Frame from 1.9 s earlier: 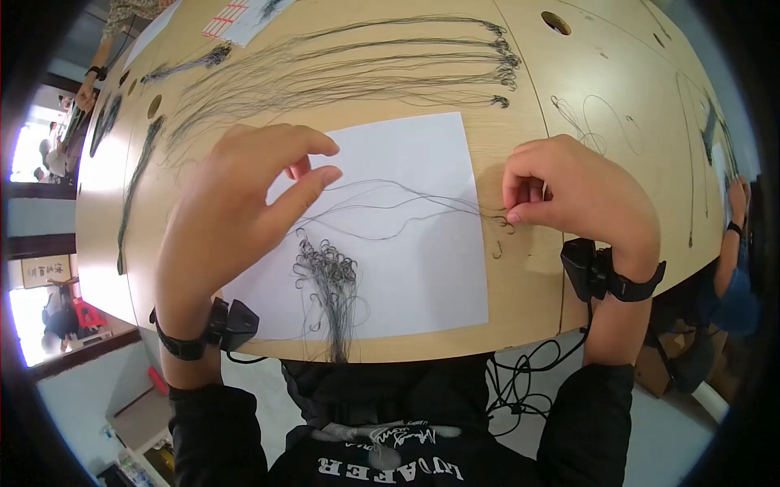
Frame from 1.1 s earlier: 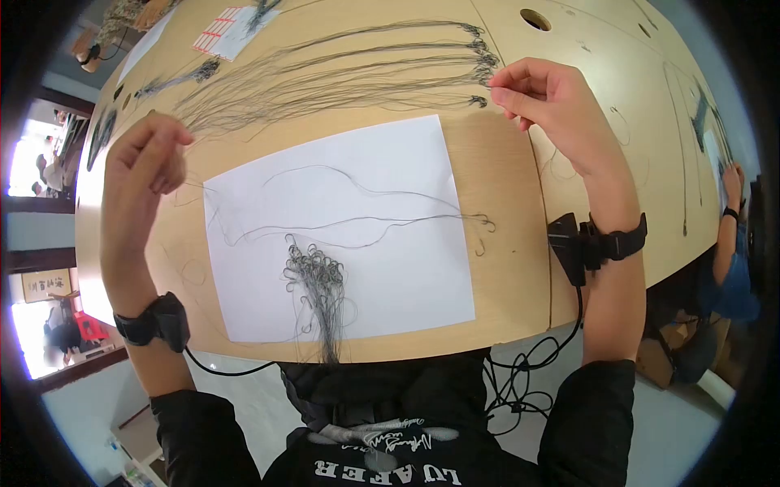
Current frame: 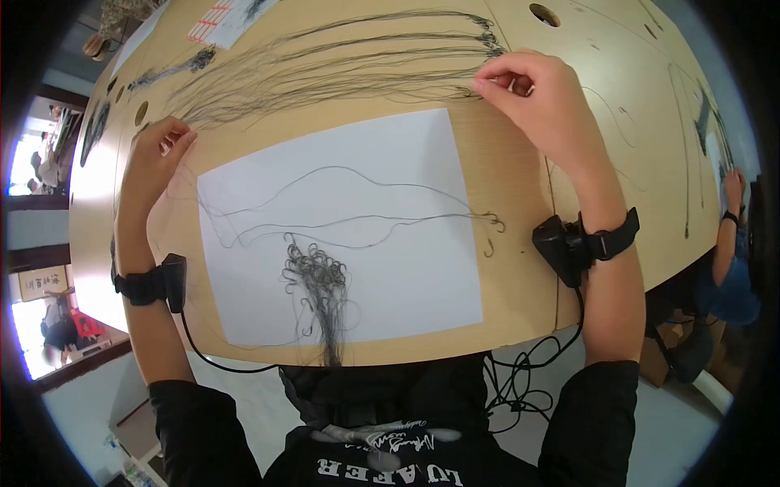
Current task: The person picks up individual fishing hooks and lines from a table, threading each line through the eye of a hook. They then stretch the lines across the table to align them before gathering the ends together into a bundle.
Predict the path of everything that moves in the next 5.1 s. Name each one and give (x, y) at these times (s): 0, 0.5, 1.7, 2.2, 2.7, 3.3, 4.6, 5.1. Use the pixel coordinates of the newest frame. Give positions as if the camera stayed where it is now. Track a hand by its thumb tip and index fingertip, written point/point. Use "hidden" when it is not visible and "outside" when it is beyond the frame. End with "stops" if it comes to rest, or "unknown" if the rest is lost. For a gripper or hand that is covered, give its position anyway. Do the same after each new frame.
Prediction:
right hand: (482, 85)/(487, 83) (473, 85)/(477, 82) (486, 88)/(495, 92) (490, 91)/(497, 88) (487, 102)/(496, 97) (485, 98)/(495, 96) (477, 94)/(487, 94) (486, 90)/(486, 88)

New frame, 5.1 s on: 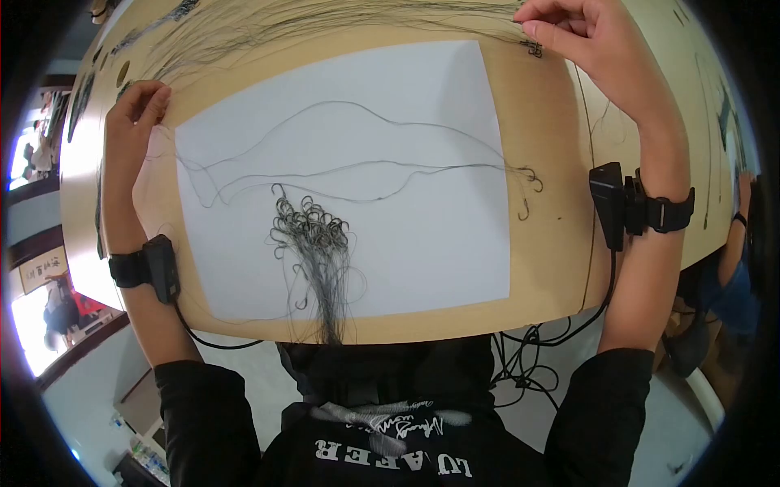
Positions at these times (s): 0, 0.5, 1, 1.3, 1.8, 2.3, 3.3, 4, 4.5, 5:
left hand: (164, 91)/(164, 92) (165, 92)/(165, 92) (163, 86)/(164, 83) (167, 81)/(167, 78) (172, 89)/(169, 82) (177, 93)/(175, 81) (167, 109)/(169, 98) (159, 94)/(160, 89) (161, 95)/(164, 88) (173, 99)/(175, 92)
right hand: (527, 26)/(526, 26) (533, 31)/(532, 35) (544, 40)/(545, 44) (546, 47)/(544, 45) (541, 75)/(561, 78) (546, 66)/(564, 73) (572, 44)/(571, 43) (541, 32)/(541, 36) (554, 39)/(558, 43) (538, 44)/(543, 44)

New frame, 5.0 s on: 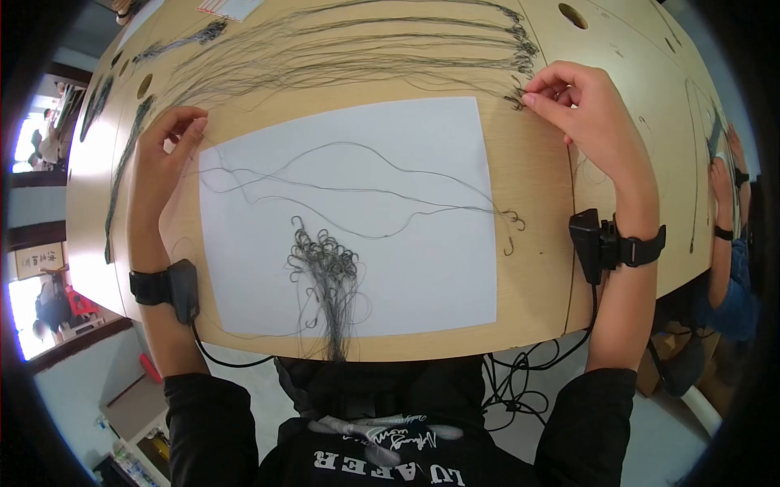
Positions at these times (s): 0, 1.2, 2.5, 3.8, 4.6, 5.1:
fishing line with hook: (349, 189) (349, 189) (349, 189) (372, 188) (308, 76) (341, 80)
left hand: (200, 123)/(201, 115) (199, 121)/(205, 113) (193, 120)/(197, 108) (447, 238)/(462, 187) (89, 97)/(101, 112) (179, 97)/(172, 102)
right hand: (528, 96)/(532, 95) (534, 90)/(538, 94) (546, 181)/(553, 165) (514, 196)/(519, 176) (541, 83)/(539, 88) (533, 84)/(535, 91)

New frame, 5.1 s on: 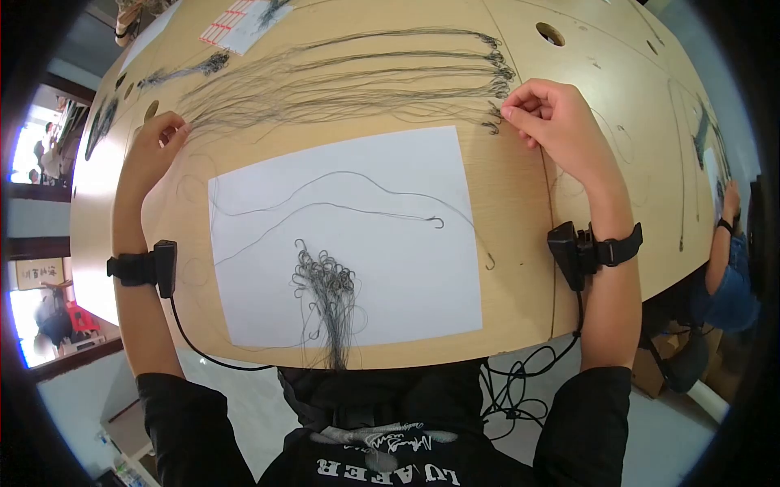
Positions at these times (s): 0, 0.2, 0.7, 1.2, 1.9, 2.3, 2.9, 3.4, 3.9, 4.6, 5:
fishing line with hook: (345, 172) (345, 172) (345, 172) (415, 197) (399, 135) (343, 117) hidden hidden hidden hidden hidden
fishing line with hook: (323, 203) (323, 203) (323, 203) (323, 203) (323, 203) (323, 203) (323, 203) (379, 221) (384, 211) (343, 119) (340, 117)
left hand: (187, 126)/(180, 130) (187, 127)/(178, 123) (236, 167)/(233, 151) (396, 198)/(401, 176) (384, 148)/(376, 159) (208, 111)/(199, 127) (259, 154)/(246, 140) (364, 224)/(354, 201) (369, 223)/(359, 213) (204, 129)/(198, 122) (202, 119)/(198, 111)
right hand: (506, 109)/(510, 115) (507, 107)/(510, 109) (489, 256)/(505, 235) (503, 243)/(511, 237) (511, 127)/(516, 128) (505, 110)/(510, 114) (466, 178)/(473, 159) (443, 226)/(448, 207) (454, 184)/(456, 176) (499, 103)/(511, 106) (497, 101)/(509, 109)

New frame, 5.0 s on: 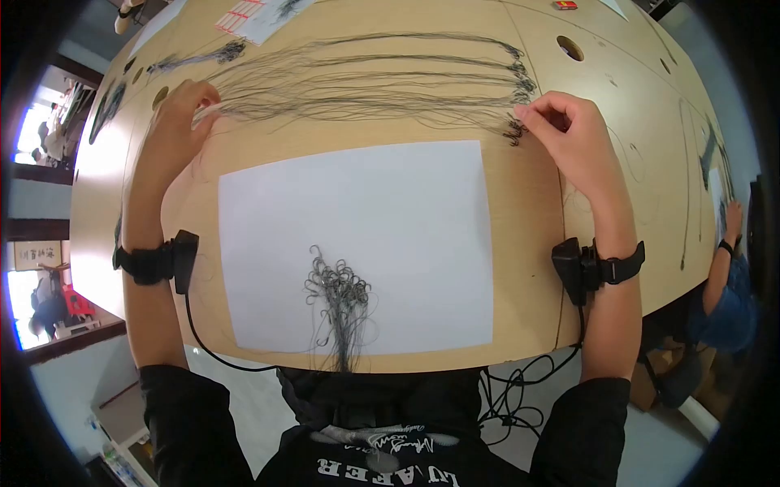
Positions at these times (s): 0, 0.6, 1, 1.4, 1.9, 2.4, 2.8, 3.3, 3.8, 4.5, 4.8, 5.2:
left hand: (216, 108)/(212, 100) (303, 124)/(316, 86) (303, 120)/(311, 85) (301, 119)/(314, 95) stops
right hand: (520, 114)/(530, 122) (511, 108)/(514, 107) (512, 110)/(518, 110) (515, 107)/(523, 110) (513, 110)/(524, 110) (524, 106)/(528, 104) (528, 123)/(535, 118) (517, 115)/(524, 115) (519, 111)/(527, 118) (533, 108)/(537, 112) (532, 107)/(538, 108) (542, 133)/(550, 133)

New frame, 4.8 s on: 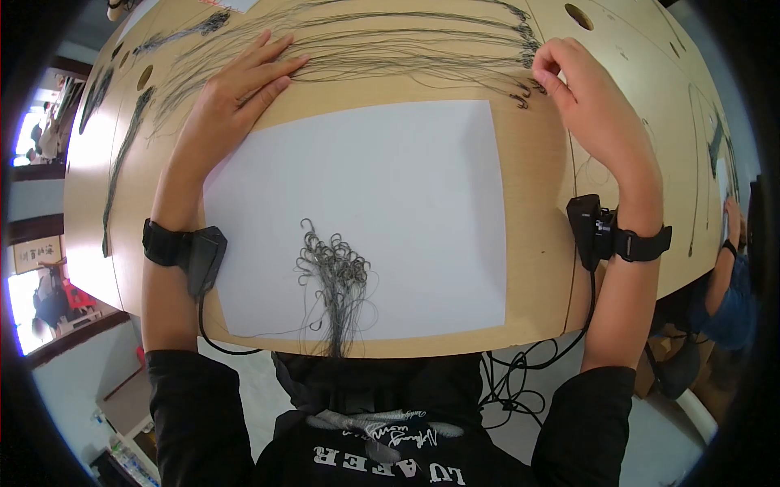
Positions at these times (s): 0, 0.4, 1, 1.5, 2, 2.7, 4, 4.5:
left hand: (285, 82)/(302, 57) (284, 84)/(298, 56) (284, 86)/(299, 54) (284, 83)/(298, 51) (285, 82)/(297, 46) (283, 79)/(277, 18) (280, 76)/(277, 22) (277, 77)/(277, 26)
right hand: (544, 69)/(551, 71) (555, 98)/(563, 99) (534, 95)/(537, 88) (535, 96)/(541, 82) (535, 94)/(539, 71) (528, 86)/outside (528, 83)/(511, 5) (535, 70)/(512, 10)

